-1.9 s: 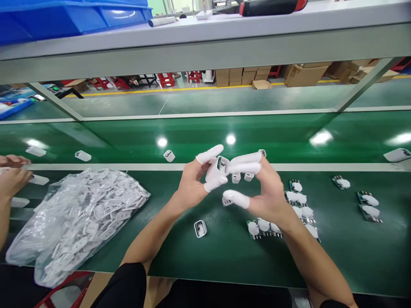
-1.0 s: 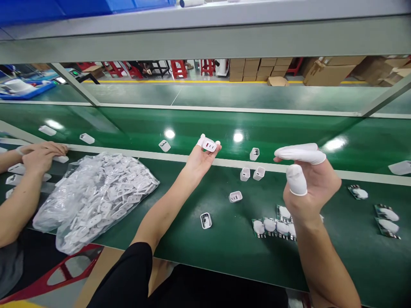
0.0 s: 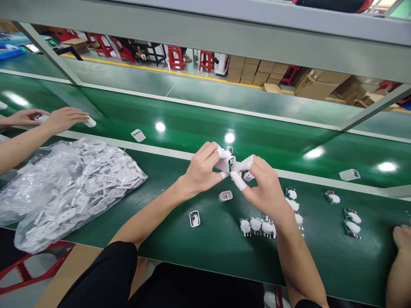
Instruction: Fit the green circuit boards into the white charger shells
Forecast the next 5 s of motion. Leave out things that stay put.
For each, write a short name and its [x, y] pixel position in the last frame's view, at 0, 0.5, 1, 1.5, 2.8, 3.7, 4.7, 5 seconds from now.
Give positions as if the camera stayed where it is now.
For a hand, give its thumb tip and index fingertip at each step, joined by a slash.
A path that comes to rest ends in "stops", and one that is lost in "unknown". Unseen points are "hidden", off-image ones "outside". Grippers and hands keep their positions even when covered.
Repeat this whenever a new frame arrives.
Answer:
white charger shell: [223, 163] [225, 164] [232, 175] [230, 168] [224, 171] [225, 173] [232, 170] [213, 151]
green circuit board: [232, 163] [234, 163] [238, 170] [251, 177] [237, 182] [237, 183] [233, 169] hidden
left hand: [224, 168]/[222, 166] [227, 170]/[225, 164] [248, 186]/[240, 171] [233, 177]/[226, 158] [232, 179]/[239, 160] [234, 186]/[240, 163] [240, 191]/[234, 162] [214, 133]/[215, 147]
right hand: [238, 175]/[238, 176] [244, 172]/[245, 174] [241, 180]/[240, 162] [248, 190]/[265, 170] [237, 194]/[254, 177] [234, 196]/[252, 178] [236, 187]/[246, 169] [254, 178]/[260, 166]

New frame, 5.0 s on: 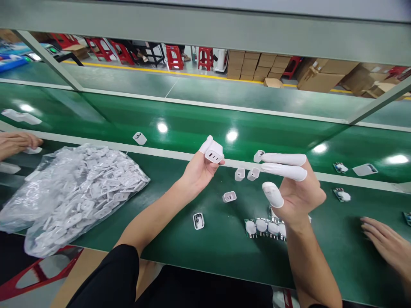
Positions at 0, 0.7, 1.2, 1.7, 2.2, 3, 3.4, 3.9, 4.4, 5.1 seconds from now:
white charger shell: [214, 152] [207, 149] [205, 147] [192, 145] [189, 166] [187, 165] [187, 165] [184, 165] [186, 168] [181, 163]
green circuit board: hidden hidden hidden [192, 145] [189, 165] [186, 163] [187, 163] [184, 163] [186, 166] hidden
left hand: [215, 133]/[216, 147] [208, 138]/[205, 144] [210, 139]/[201, 142] [199, 149]/[193, 144] [194, 169]/[191, 171] [192, 166]/[187, 168] [192, 167]/[189, 166] [190, 165]/[186, 166] [192, 168]/[188, 170] [173, 160]/[180, 160]
right hand: [258, 180]/[264, 167] [258, 178]/[260, 169] [254, 177]/[253, 172] [254, 177]/[251, 174] [261, 174]/[262, 176] [262, 175]/[265, 179] [267, 176]/[269, 180] [264, 174]/[266, 179] [277, 170]/[278, 174] [280, 165]/[279, 168]

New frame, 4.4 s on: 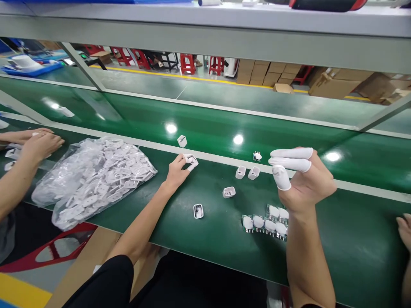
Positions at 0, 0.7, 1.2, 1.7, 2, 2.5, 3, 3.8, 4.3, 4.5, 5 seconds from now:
white charger shell: [191, 162] [187, 157] [194, 166] [195, 169] [195, 168] [193, 166] stops
green circuit board: [258, 157] [258, 157] [258, 157] [258, 157] [258, 157] [258, 157] [258, 157] [219, 134] [247, 161] [248, 159] [260, 155]
left hand: [197, 162]/[193, 163] [180, 153]/[186, 153] [192, 158]/[193, 161] [196, 160]/[195, 164] [196, 160]/[195, 164] [194, 165]/[188, 163] [192, 161]/[187, 148] [216, 145]/[217, 128] [244, 176]/[242, 142] [246, 173]/[238, 141] [236, 147]/[231, 136]
right hand: [271, 160]/[271, 164] [274, 156]/[273, 158] [266, 160]/[267, 160] [259, 161]/[261, 162] [257, 159]/[260, 163] [254, 160]/[256, 164] [255, 161]/[257, 166] [267, 158]/[267, 155] [244, 173]/[245, 154] [240, 174]/[242, 160] [253, 165]/[258, 147]

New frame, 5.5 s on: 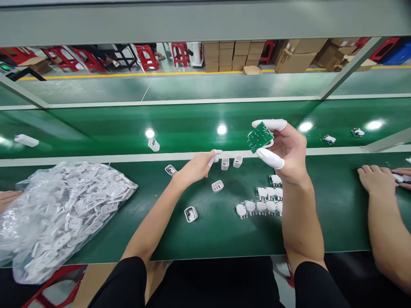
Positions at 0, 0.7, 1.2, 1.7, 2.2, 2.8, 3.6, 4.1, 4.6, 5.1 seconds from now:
white charger shell: [225, 163] [214, 156] [214, 159] [216, 158] [216, 158] [217, 157] [216, 154] [226, 150] stops
green circuit board: [260, 138] [249, 143] [225, 165] [216, 163] [213, 163] [215, 160] [210, 154] hidden hidden hidden
left hand: [212, 163]/[219, 161] [223, 163]/[207, 153] [214, 165]/[213, 136] [215, 170]/[223, 149] [218, 170]/[224, 151] [219, 170]/[220, 142] [217, 165]/[219, 138] [232, 173]/[223, 138] [227, 166]/[223, 143] [225, 162]/[223, 147]
right hand: [250, 153]/[257, 126] [240, 159]/[250, 135] [221, 177]/[236, 151] [217, 175]/[226, 152] [217, 173]/[222, 153] [215, 170]/[221, 144] [217, 163]/[216, 149] [230, 140]/[230, 138] [231, 136]/[227, 143] [228, 136]/[225, 145]

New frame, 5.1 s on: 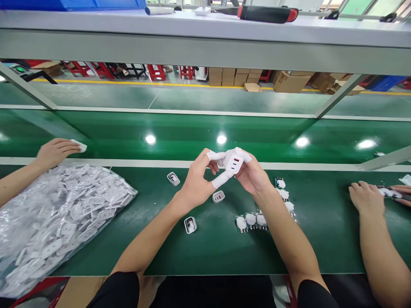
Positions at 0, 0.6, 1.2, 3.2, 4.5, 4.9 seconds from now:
white charger shell: [234, 162] [231, 168] [221, 160] [199, 172] [201, 170] [207, 174]
left hand: [230, 172]/[229, 158] [234, 178]/[228, 159] [222, 160]/[214, 156] [215, 154]/[213, 157] [221, 169]/[214, 172] [224, 175]/[216, 177]
right hand: [235, 148]/[230, 156] [232, 152]/[233, 164] [221, 168]/[221, 153] [218, 170]/[222, 164] [227, 164]/[227, 156] [228, 163]/[228, 155]

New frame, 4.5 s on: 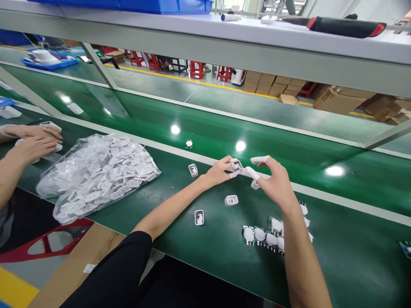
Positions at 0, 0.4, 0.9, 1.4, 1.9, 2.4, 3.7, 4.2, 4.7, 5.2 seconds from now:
white charger shell: [236, 167] [234, 173] [223, 170] [180, 139] [179, 132] stops
green circuit board: [236, 166] [234, 173] [224, 169] [181, 138] [179, 132] [179, 132] [179, 132] [179, 132] hidden hidden
green circuit board: [189, 144] [189, 144] [189, 144] [189, 144] [155, 136] [213, 141] [297, 159] [298, 164] [267, 189] [256, 189]
white charger shell: [231, 200] [231, 200] [231, 200] [231, 200] [231, 200] [231, 200] [224, 195] [238, 186] [236, 181] [237, 176]
left hand: [241, 173]/[233, 174] [241, 180]/[233, 179] [237, 173]/[233, 174] [201, 144]/[198, 136] [169, 139]/[162, 132] [217, 155]/[216, 124] [223, 205]/[230, 188] [236, 193]/[240, 185] [234, 190]/[246, 169] [236, 182]/[249, 166]
right hand: [250, 169]/[251, 162] [252, 169]/[253, 161] [251, 168]/[254, 161] [250, 168]/[254, 161] [252, 167]/[255, 160] [248, 174]/[249, 161] [316, 151]/[280, 144] [269, 168]/[277, 143] [254, 207]/[269, 179] [243, 201]/[264, 181]

